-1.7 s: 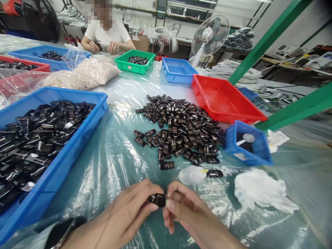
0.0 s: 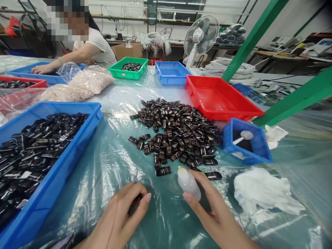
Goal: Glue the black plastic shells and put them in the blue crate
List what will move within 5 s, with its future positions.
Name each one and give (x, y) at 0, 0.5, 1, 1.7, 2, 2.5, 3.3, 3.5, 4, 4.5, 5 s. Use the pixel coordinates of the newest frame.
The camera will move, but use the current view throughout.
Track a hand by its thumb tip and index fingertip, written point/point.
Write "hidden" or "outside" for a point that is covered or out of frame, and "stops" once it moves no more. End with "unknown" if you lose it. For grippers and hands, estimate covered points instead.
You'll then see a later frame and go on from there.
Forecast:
translucent glue bottle with yellow nozzle: (189, 184) (189, 209) (187, 211) (185, 214) (185, 214) (185, 214) (184, 215) (186, 214) (186, 210) (187, 210) (191, 199)
black plastic shell: (136, 201) (140, 191) (142, 196) (146, 208) (145, 208) (144, 209) (144, 207) (146, 201) (146, 198) (147, 200) (136, 181)
left hand: (150, 193)/(145, 207) (144, 196)/(152, 182) (147, 201)/(153, 196) (152, 212)/(156, 206) (152, 214)/(157, 208) (152, 215)/(155, 206) (152, 211)/(156, 200) (148, 211)/(155, 196) (143, 202)/(155, 189) (142, 204)/(155, 192) (138, 187)/(145, 175)
right hand: (186, 189)/(180, 171) (180, 217)/(175, 193) (179, 220)/(172, 194) (177, 227)/(170, 198) (179, 227)/(170, 199) (179, 229)/(170, 201) (179, 227)/(170, 198) (180, 224)/(172, 196) (180, 219)/(172, 193) (181, 221)/(172, 194) (187, 206)/(181, 184)

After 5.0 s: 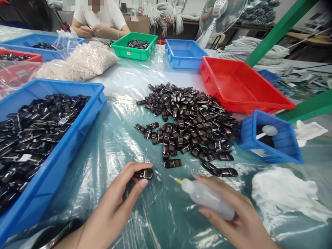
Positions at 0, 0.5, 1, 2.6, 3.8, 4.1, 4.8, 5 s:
translucent glue bottle with yellow nozzle: (207, 198) (195, 169) (193, 169) (193, 169) (201, 189) (203, 202) (201, 209) (202, 209)
black plastic shell: (140, 129) (140, 129) (140, 129) (140, 129) (145, 182) (147, 175) (154, 188) (156, 193)
left hand: (146, 179)/(153, 167) (143, 174)/(149, 166) (144, 176)/(151, 168) (107, 149)/(122, 123) (155, 179)/(152, 192) (149, 176)/(161, 171) (154, 193)/(166, 184) (156, 199)/(168, 190)
right hand: (200, 202)/(195, 179) (197, 177)/(201, 161) (161, 185)/(154, 178) (196, 180)/(211, 155) (194, 192)/(188, 176) (194, 206)/(189, 188) (192, 211)/(188, 191) (190, 221)/(188, 192)

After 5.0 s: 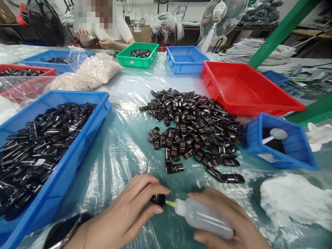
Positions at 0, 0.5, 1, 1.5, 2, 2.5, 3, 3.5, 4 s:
translucent glue bottle with yellow nozzle: (205, 217) (204, 218) (204, 217) (203, 216) (205, 214) (204, 214) (204, 212) (213, 195) (203, 179)
black plastic shell: (158, 199) (158, 202) (158, 202) (158, 200) (160, 198) (159, 197) (158, 197) (144, 169) (133, 164)
left hand: (158, 205)/(170, 196) (160, 209)/(170, 199) (160, 209)/(170, 198) (158, 206)/(170, 195) (158, 202)/(170, 191) (156, 205)/(168, 193) (156, 206)/(169, 189) (141, 170)/(153, 172) (134, 164)/(144, 167)
right hand: (193, 229)/(191, 199) (194, 230)/(189, 198) (196, 226)/(190, 199) (194, 226)/(188, 199) (195, 225)/(191, 196) (195, 223)/(189, 196) (196, 223)/(190, 196) (207, 201)/(202, 178) (208, 202)/(210, 192)

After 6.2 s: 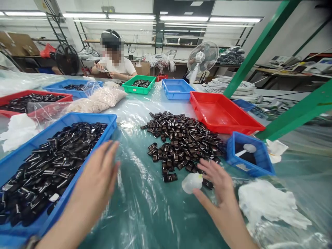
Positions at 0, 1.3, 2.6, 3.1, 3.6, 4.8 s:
translucent glue bottle with yellow nozzle: (192, 183) (194, 202) (195, 208) stops
black plastic shell: (153, 151) (156, 186) (160, 198) stops
left hand: (128, 164)/(130, 146) (156, 185)/(165, 183) (159, 199)/(170, 191) (159, 201)/(169, 192) (157, 196)/(169, 184) (157, 196)/(167, 189)
right hand: (198, 182)/(209, 163) (188, 207)/(183, 190) (188, 218)/(182, 196) (188, 217)/(182, 195) (189, 219)/(184, 196) (190, 216)/(183, 194)

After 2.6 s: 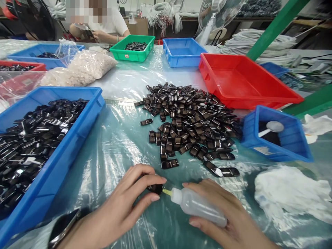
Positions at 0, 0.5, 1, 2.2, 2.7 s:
left hand: (153, 192)/(167, 183) (153, 194)/(166, 185) (151, 188)/(166, 176) (151, 188)/(164, 181) (151, 186)/(163, 177)

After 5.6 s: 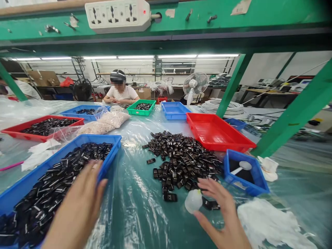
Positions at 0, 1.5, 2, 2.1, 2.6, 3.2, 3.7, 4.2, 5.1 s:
translucent glue bottle with yellow nozzle: (193, 201) (192, 212) (193, 223) (193, 224) (191, 220) (190, 220) (190, 223) stops
black plastic shell: (160, 174) (149, 197) (149, 212) (156, 207) (155, 208) (157, 216) (157, 218) (156, 219) (157, 221)
right hand: (201, 203)/(208, 181) (188, 218)/(184, 204) (186, 232)/(182, 206) (185, 234)/(183, 208) (184, 233)/(180, 209) (186, 236)/(180, 210) (186, 238)/(179, 210) stops

